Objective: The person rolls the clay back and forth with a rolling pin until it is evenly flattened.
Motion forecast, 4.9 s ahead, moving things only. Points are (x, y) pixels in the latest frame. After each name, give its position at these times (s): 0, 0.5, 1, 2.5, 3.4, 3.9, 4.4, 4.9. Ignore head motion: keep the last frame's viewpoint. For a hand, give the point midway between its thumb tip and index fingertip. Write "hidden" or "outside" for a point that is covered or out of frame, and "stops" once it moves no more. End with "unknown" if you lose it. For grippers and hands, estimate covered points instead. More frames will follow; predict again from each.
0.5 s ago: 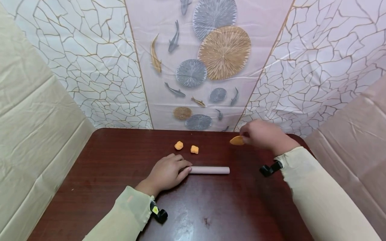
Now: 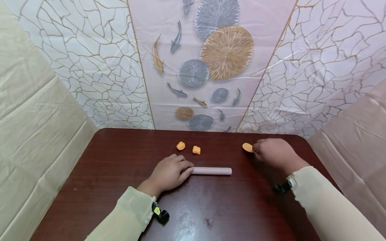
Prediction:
orange clay piece: (197, 150) (197, 150) (197, 150) (196, 149) (201, 178) (200, 182) (200, 182) (201, 185)
right hand: (261, 153) (256, 160) (218, 150) (197, 149) (201, 178) (203, 183) stops

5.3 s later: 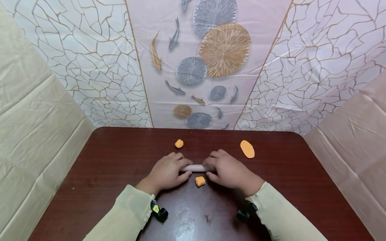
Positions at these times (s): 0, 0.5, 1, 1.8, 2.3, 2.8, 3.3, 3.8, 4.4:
pale pink rolling pin: (197, 168) (197, 167) (201, 175) (201, 178) (201, 178) (202, 179) (203, 178) (200, 176) (199, 176)
left hand: (196, 168) (194, 168) (197, 175) (196, 180) (196, 179) (197, 167) (196, 161) unknown
right hand: (208, 170) (208, 168) (214, 176) (214, 180) (212, 181) (206, 175) (205, 169) (206, 162) (206, 159)

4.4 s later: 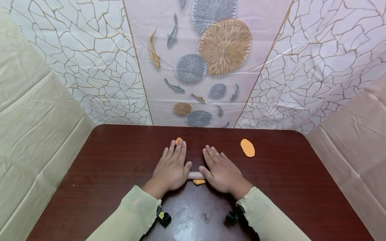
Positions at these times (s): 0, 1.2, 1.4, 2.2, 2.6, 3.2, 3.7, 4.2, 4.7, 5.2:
pale pink rolling pin: (196, 175) (196, 175) (196, 175) (197, 178) (198, 180) (199, 182) (200, 184) (199, 186) stops

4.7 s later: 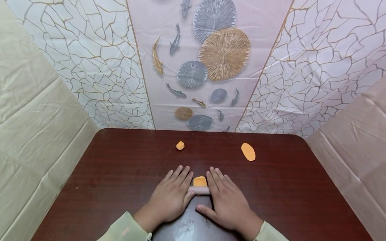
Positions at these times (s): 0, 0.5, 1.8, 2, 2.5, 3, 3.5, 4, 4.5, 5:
pale pink rolling pin: (200, 191) (200, 191) (199, 184) (198, 183) (197, 180) (197, 177) (197, 175) (197, 174) stops
right hand: (206, 187) (205, 188) (205, 174) (205, 170) (205, 163) (205, 159) (205, 156) (204, 154) unknown

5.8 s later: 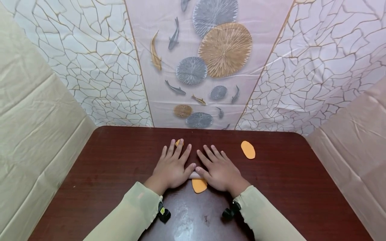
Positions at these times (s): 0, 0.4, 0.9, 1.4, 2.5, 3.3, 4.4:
pale pink rolling pin: (196, 175) (199, 177) (199, 179) (200, 181) (197, 184) (197, 188) (198, 192)
right hand: (201, 159) (199, 166) (199, 171) (200, 176) (202, 183) (202, 189) (204, 198)

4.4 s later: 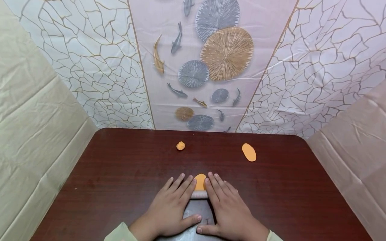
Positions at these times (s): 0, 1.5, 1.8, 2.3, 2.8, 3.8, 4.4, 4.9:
pale pink rolling pin: (199, 195) (200, 194) (199, 193) (199, 192) (199, 190) (199, 184) (198, 178) (198, 175)
left hand: (202, 196) (203, 193) (203, 190) (201, 187) (201, 183) (199, 168) (197, 157) (195, 153)
right hand: (205, 201) (204, 200) (204, 197) (205, 188) (205, 183) (205, 169) (205, 161) (205, 157)

